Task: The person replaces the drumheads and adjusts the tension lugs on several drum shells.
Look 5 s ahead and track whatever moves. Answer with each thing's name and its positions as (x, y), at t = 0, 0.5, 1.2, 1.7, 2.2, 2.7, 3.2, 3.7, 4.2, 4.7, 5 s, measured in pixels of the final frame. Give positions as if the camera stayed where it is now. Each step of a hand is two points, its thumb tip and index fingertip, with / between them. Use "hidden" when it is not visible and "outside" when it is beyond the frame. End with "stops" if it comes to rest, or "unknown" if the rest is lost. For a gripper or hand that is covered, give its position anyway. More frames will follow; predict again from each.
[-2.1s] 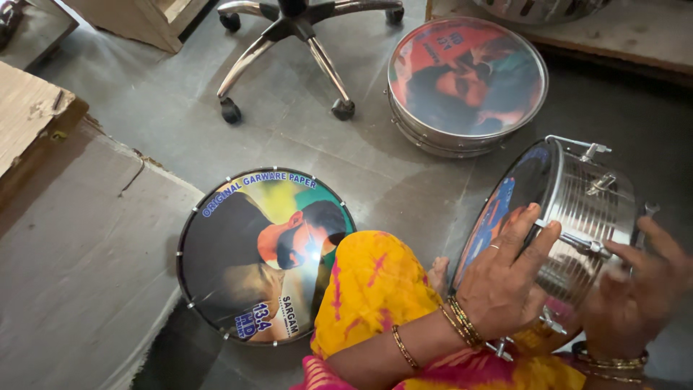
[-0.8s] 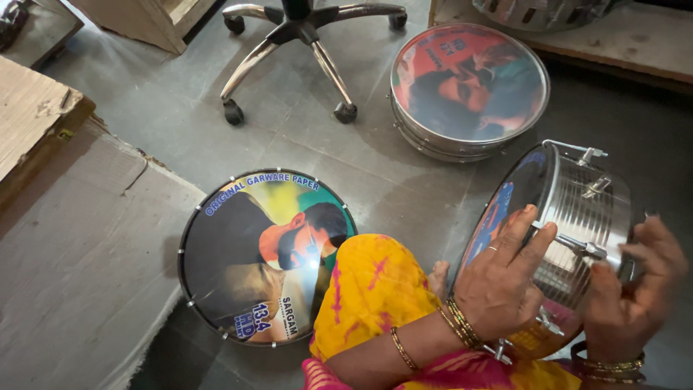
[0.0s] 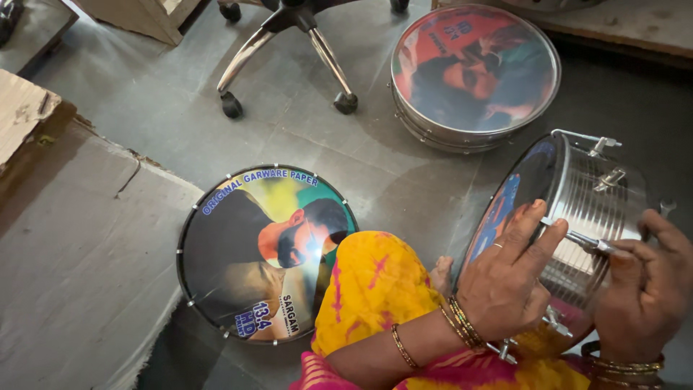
steel drum with blue printed head: (560, 230) (564, 232) (561, 229) (565, 232) (579, 239) (559, 256) (547, 250) (539, 269) (541, 249) (623, 265) (631, 265)
steel hook tension rod: hidden hidden hidden hidden hidden (648, 287) (648, 287) (648, 287) (648, 287) (648, 287) (663, 283)
small steel tension nut: (606, 248) (610, 248) (619, 238) (626, 241) (627, 246) (633, 265) (597, 271) (633, 232) (654, 188) (685, 196) outside
left hand: (536, 284)/(555, 227) (538, 283)/(553, 223) (554, 269)/(535, 211) (552, 265)/(539, 208) (553, 254)/(549, 203) (558, 273)/(554, 220) (529, 279)/(518, 232) (529, 294)/(517, 240) (557, 264)/(552, 212) (576, 262)/(573, 210) (585, 265)/(585, 214)
right hand: (614, 249)/(620, 247) (613, 253)/(618, 252) (627, 244)/(635, 232) (624, 248)/(633, 237) (651, 251)/(649, 226) (582, 258)/(560, 249) (570, 266)/(550, 256) (582, 270)/(561, 260) (600, 261)/(578, 256) (660, 305)/(658, 298) (626, 298)/(623, 295)

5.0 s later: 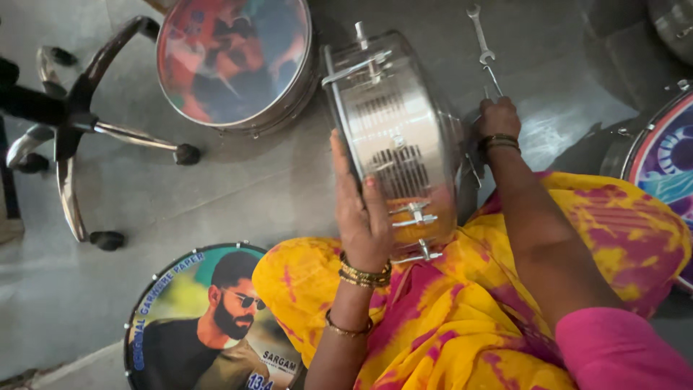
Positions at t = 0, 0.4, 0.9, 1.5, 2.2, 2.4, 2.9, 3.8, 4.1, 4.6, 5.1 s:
steel drum with blue printed head: (394, 146) (384, 156) (351, 165) (337, 180) (340, 180) (336, 179) (344, 163) (379, 155) (374, 155) (367, 163) (361, 169)
steel hook tension rod: (481, 91) (473, 84) (454, 68) (389, 119) (331, 166) (328, 157) (336, 149) (352, 159) (352, 160) (355, 158) (350, 153)
small steel tension nut: hidden hidden hidden hidden hidden hidden hidden hidden (443, 128) (394, 149) (384, 143)
small steel tension nut: (382, 56) (367, 60) (334, 76) (329, 81) (324, 86) (321, 87) (334, 81) (354, 70) (349, 71) (346, 72) (332, 77)
left hand: (367, 176)/(334, 137) (359, 174)/(327, 136) (346, 180)/(307, 147) (344, 184)/(303, 155) (349, 179)/(308, 153) (348, 181)/(298, 152) (326, 181)/(287, 153) (343, 188)/(303, 161) (343, 190)/(310, 167) (342, 192)/(312, 169) (337, 187)/(306, 163)
right hand: (489, 109)/(487, 107) (488, 100)/(488, 95) (435, 50)/(434, 15) (299, 156)/(282, 131) (331, 172)/(305, 153) (330, 171)/(305, 141) unknown

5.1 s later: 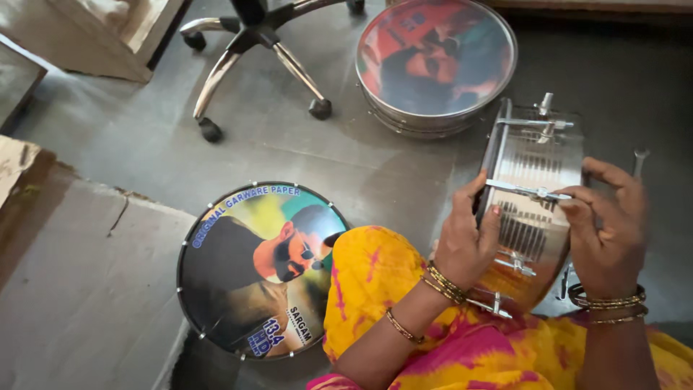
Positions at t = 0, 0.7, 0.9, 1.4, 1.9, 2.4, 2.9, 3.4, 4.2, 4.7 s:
left hand: (494, 207)/(481, 175) (494, 207)/(477, 174) (494, 207)/(477, 174) (494, 208)/(478, 175) (495, 209)/(477, 174) (496, 209)/(479, 175) (499, 210)/(482, 175) (501, 210)/(484, 175) (507, 210)/(489, 176) (508, 211)/(490, 179)
right hand: (563, 198)/(566, 187) (558, 198)/(571, 192) (559, 193)/(572, 189) (556, 194)/(569, 192) (551, 196)/(570, 189) (560, 196)/(575, 189) (562, 194)/(574, 189) (559, 195)/(581, 190) (576, 193)/(586, 196) (572, 199)/(588, 187)

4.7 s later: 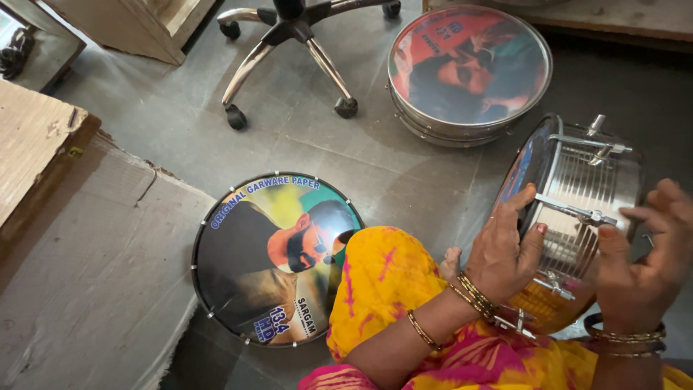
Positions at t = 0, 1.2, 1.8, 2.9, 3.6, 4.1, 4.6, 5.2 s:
steel drum with blue printed head: (563, 222) (570, 227) (570, 227) (567, 233) (530, 255) (546, 251) (535, 226) (556, 213)
steel hook tension rod: (563, 207) (565, 207) (562, 209) (560, 210) (532, 261) (536, 251) (508, 251) (521, 209)
small steel tension nut: (605, 220) (599, 220) (599, 223) (597, 222) (565, 282) (571, 275) (547, 269) (555, 219)
small steel tension nut: (619, 148) (625, 147) (621, 149) (623, 152) (608, 201) hidden hidden hidden
left hand: (540, 226)/(525, 192) (539, 226)/(528, 189) (536, 228)/(528, 189) (534, 227)/(525, 191) (504, 274)/(499, 237) (481, 287)/(481, 259) (476, 296)/(471, 269) (480, 276)/(476, 245)
right hand: (608, 223)/(626, 212) (606, 222)/(615, 216) (601, 233)/(613, 217) (642, 235)/(635, 211) (566, 256)/(545, 249) (574, 228)/(548, 222) (595, 188)/(560, 184) (575, 231)/(608, 191)

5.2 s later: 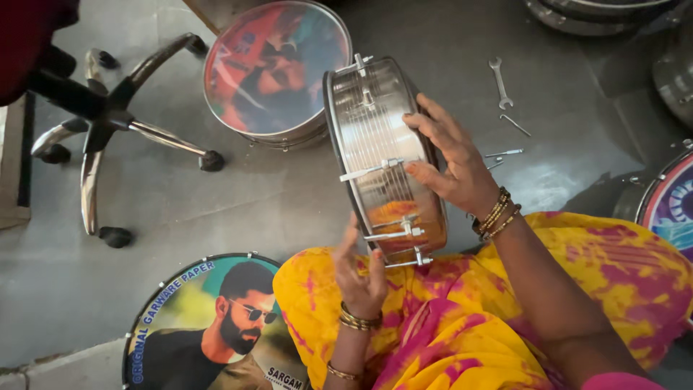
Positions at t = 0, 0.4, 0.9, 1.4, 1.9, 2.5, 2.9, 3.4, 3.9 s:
steel drum with blue printed head: (388, 160) (382, 180) (383, 170) (381, 166) (401, 164) (408, 163) (395, 169) (381, 177) (375, 184)
steel hook tension rod: (366, 171) (370, 160) (374, 158) (379, 173) (384, 184) (399, 185) (395, 188) stops
steel hook tension rod: (505, 154) (505, 154) (505, 154) (505, 154) (505, 154) (509, 148) (498, 69) (332, 110) (332, 120)
small steel tension nut: (395, 163) (397, 153) (389, 153) (396, 169) (402, 181) (418, 183) (414, 189) (406, 188) (406, 188)
left hand: (373, 248)/(349, 227) (337, 132)/(319, 104) (348, 132)/(339, 105) (354, 151)/(335, 117) (357, 151)/(340, 123) (371, 150)/(350, 118) (367, 155)/(341, 117) (360, 156)/(337, 127) (361, 158)/(334, 127)
right hand: (408, 168)/(409, 119) (397, 163)/(395, 119) (386, 159)/(388, 143) (393, 173)/(395, 161) (510, 117)/(507, 104) (484, 166)/(489, 166) (501, 78)/(512, 40) (348, 103)/(311, 64) (344, 116)/(312, 104)

